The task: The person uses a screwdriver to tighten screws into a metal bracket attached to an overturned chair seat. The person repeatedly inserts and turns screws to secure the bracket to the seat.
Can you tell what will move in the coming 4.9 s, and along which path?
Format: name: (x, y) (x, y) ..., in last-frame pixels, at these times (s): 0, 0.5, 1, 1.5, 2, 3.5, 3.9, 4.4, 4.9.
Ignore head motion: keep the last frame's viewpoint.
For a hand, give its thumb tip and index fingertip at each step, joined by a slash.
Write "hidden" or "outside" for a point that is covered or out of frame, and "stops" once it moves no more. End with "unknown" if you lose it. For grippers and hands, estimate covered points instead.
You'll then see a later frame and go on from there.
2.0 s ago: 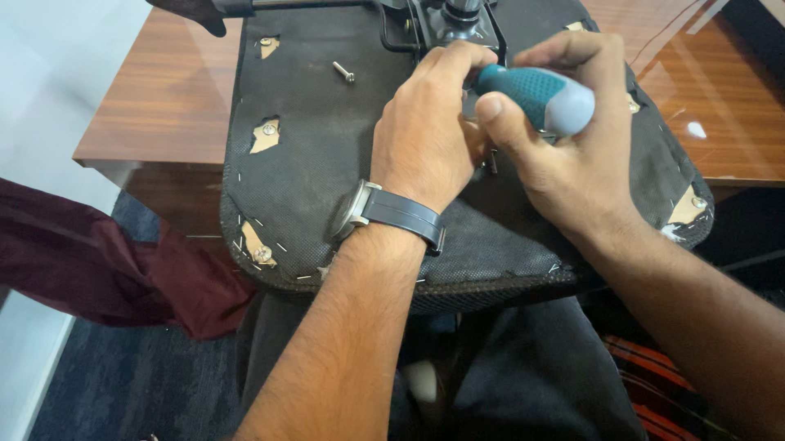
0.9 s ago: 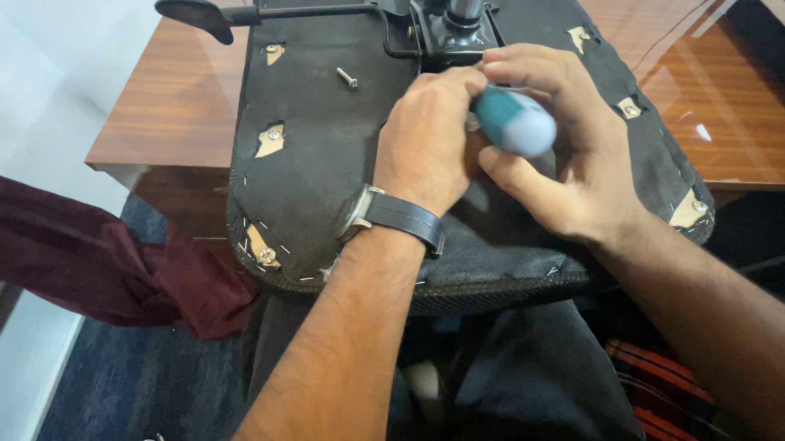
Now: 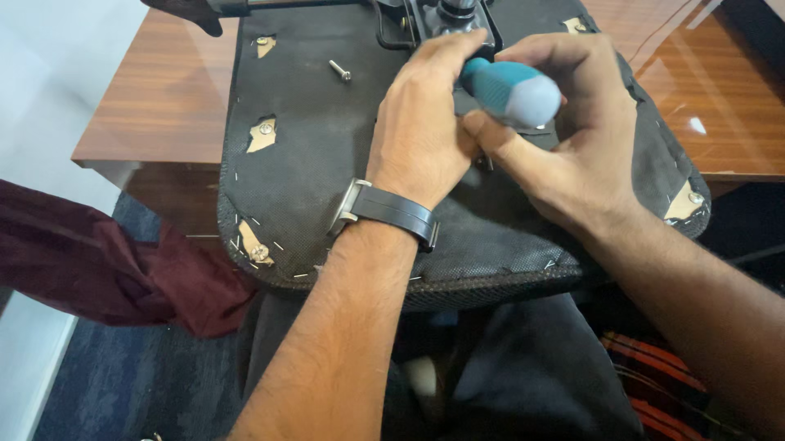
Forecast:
teal and grey screwdriver: (507, 89) (509, 103) (523, 95) (518, 98) (522, 87) (536, 73) (491, 73) (496, 70) (543, 43)
left hand: (473, 116)/(484, 24) (489, 140)/(483, 80) (474, 127)/(495, 48) (478, 111)/(477, 61) (500, 102)/(440, 20) (407, 138)/(396, 133) (403, 132)/(396, 126) (406, 132)/(395, 128) (411, 130)/(392, 130)
right hand: (481, 123)/(519, 58) (498, 145)/(496, 63) (486, 119)/(532, 60) (477, 119)/(538, 63) (480, 112)/(507, 53) (555, 43)/(553, 17) (472, 107)/(510, 37) (436, 113)/(434, 64) (513, 48)/(492, 50)

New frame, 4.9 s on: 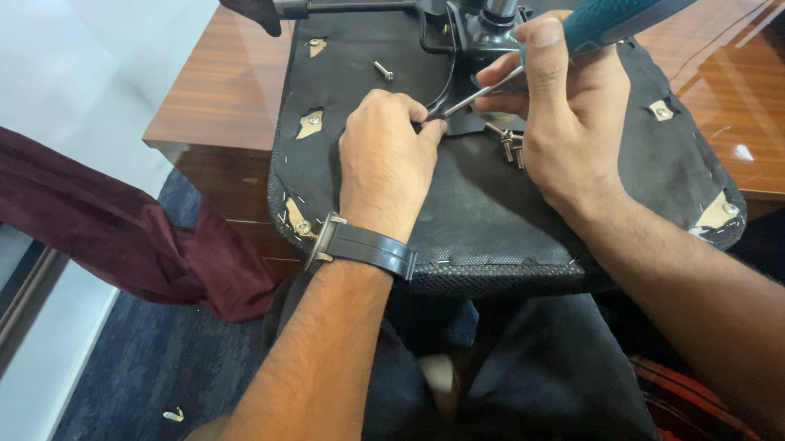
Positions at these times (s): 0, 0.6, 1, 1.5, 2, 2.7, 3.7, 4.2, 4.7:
teal and grey screwdriver: (574, 34) (539, 33) (511, 53) (503, 51) (485, 55) (495, 44) (525, 63) (507, 151) (514, 55)
left hand: (443, 120)/(424, 120) (441, 123)/(438, 121) (438, 118)/(431, 114) (438, 115)/(431, 113) (444, 118)/(429, 121) (444, 121)/(432, 121) (443, 111)/(438, 109) (441, 132)/(432, 123) (454, 119)/(439, 122)
right hand: (545, 37)/(525, 42) (490, 50)/(491, 36) (464, 96)/(459, 55) (463, 97)/(446, 80) (457, 102)/(442, 85) (467, 84)/(448, 73) (455, 102)/(442, 89) (459, 154)/(443, 127) (467, 99)/(459, 89)

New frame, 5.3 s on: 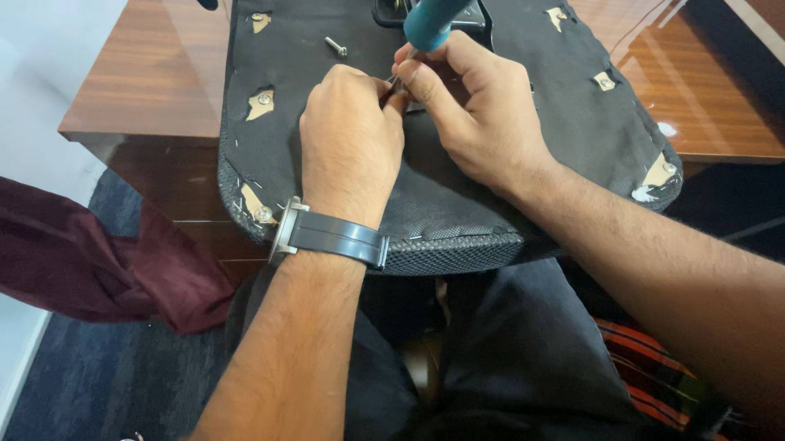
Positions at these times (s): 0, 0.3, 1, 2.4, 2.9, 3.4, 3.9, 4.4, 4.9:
teal and grey screwdriver: (429, 25) (414, 26) (427, 21) (453, 9) (473, 25) (472, 22) (460, 16) (462, 22) (458, 12)
right hand: (411, 73)/(403, 61) (406, 81)/(395, 58) (411, 71)/(399, 56) (423, 58)/(409, 52) (419, 64)/(408, 58) (420, 63)/(414, 53) (427, 64)/(420, 62) (416, 71)/(405, 59) (419, 63)/(407, 54)

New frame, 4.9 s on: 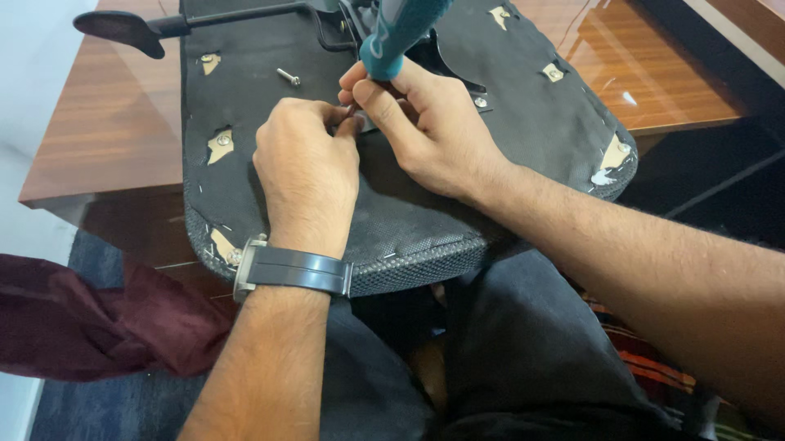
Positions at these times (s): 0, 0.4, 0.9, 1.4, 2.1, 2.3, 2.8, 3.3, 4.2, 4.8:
teal and grey screwdriver: (391, 42) (386, 34) (387, 19) (390, 28) (410, 43) (413, 36) (426, 46) (507, 78) (471, 61) (462, 73)
left hand: (358, 116)/(345, 118) (357, 120)/(344, 128) (355, 115)/(343, 123) (360, 96)/(345, 91) (366, 107)/(351, 105) (371, 105)/(355, 113) (363, 106)/(358, 105) (396, 89)/(373, 73) (420, 76)/(392, 54) (410, 71)/(400, 47)
right hand: (360, 93)/(348, 84) (357, 91)/(357, 89) (359, 81)/(345, 81) (364, 92)/(348, 76) (366, 93)/(352, 89) (372, 84)/(375, 77) (385, 88)/(374, 78) (472, 92)/(479, 57) (458, 63)/(471, 37) (458, 67)/(511, 57)

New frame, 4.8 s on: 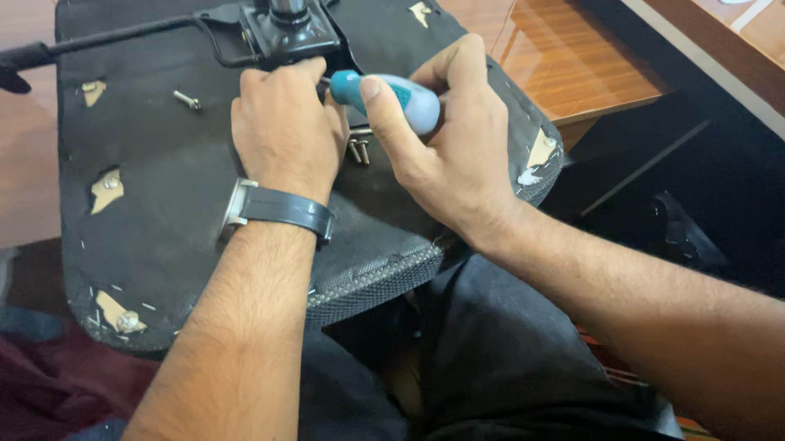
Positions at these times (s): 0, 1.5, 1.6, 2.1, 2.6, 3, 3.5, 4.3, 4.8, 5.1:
teal and grey screwdriver: (378, 98) (374, 101) (367, 101) (379, 93) (360, 98) (353, 116) (354, 95) (360, 99) (366, 88) (349, 83)
left hand: (334, 91)/(320, 68) (333, 99)/(327, 68) (328, 102)/(324, 64) (335, 95)/(318, 63) (327, 106)/(323, 65) (336, 100)/(325, 65) (332, 100)/(334, 69) (329, 96)/(332, 67) (336, 82)/(328, 45) (322, 90)/(325, 62)
right hand: (373, 92)/(425, 78) (356, 103)/(394, 98) (347, 121)/(379, 50) (367, 77)/(394, 63) (338, 125)/(369, 66) (333, 139)/(341, 82) (334, 122)/(343, 67) (330, 121)/(376, 67) (333, 108)/(380, 59) (341, 124)/(356, 55)

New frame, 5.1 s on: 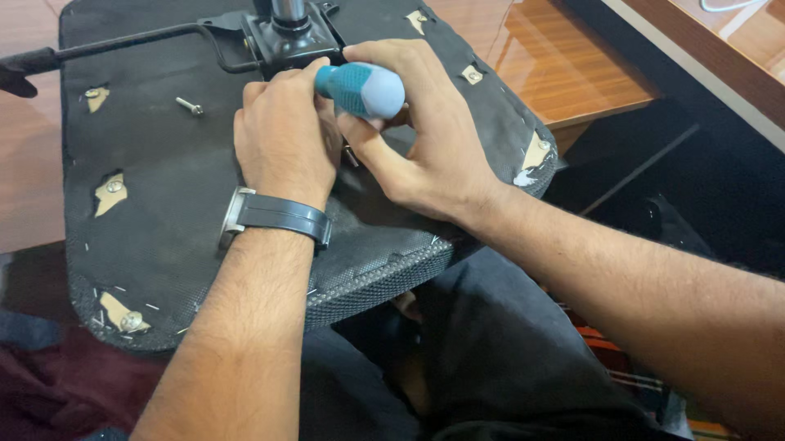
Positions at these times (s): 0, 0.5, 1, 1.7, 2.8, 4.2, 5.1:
teal and grey screwdriver: (356, 88) (365, 107) (374, 109) (369, 118) (388, 103) (382, 106) (386, 114)
left hand: (327, 94)/(330, 66) (345, 108)/(344, 71) (341, 115)/(340, 71) (339, 106)/(339, 80) (340, 103)/(336, 74) (340, 119)/(338, 67) (338, 108)/(339, 73)
right hand: (348, 127)/(362, 61) (343, 134)/(366, 86) (361, 145)/(372, 85) (354, 157)/(367, 101) (369, 117)/(414, 104) (361, 140)/(377, 81) (357, 159)/(386, 70)

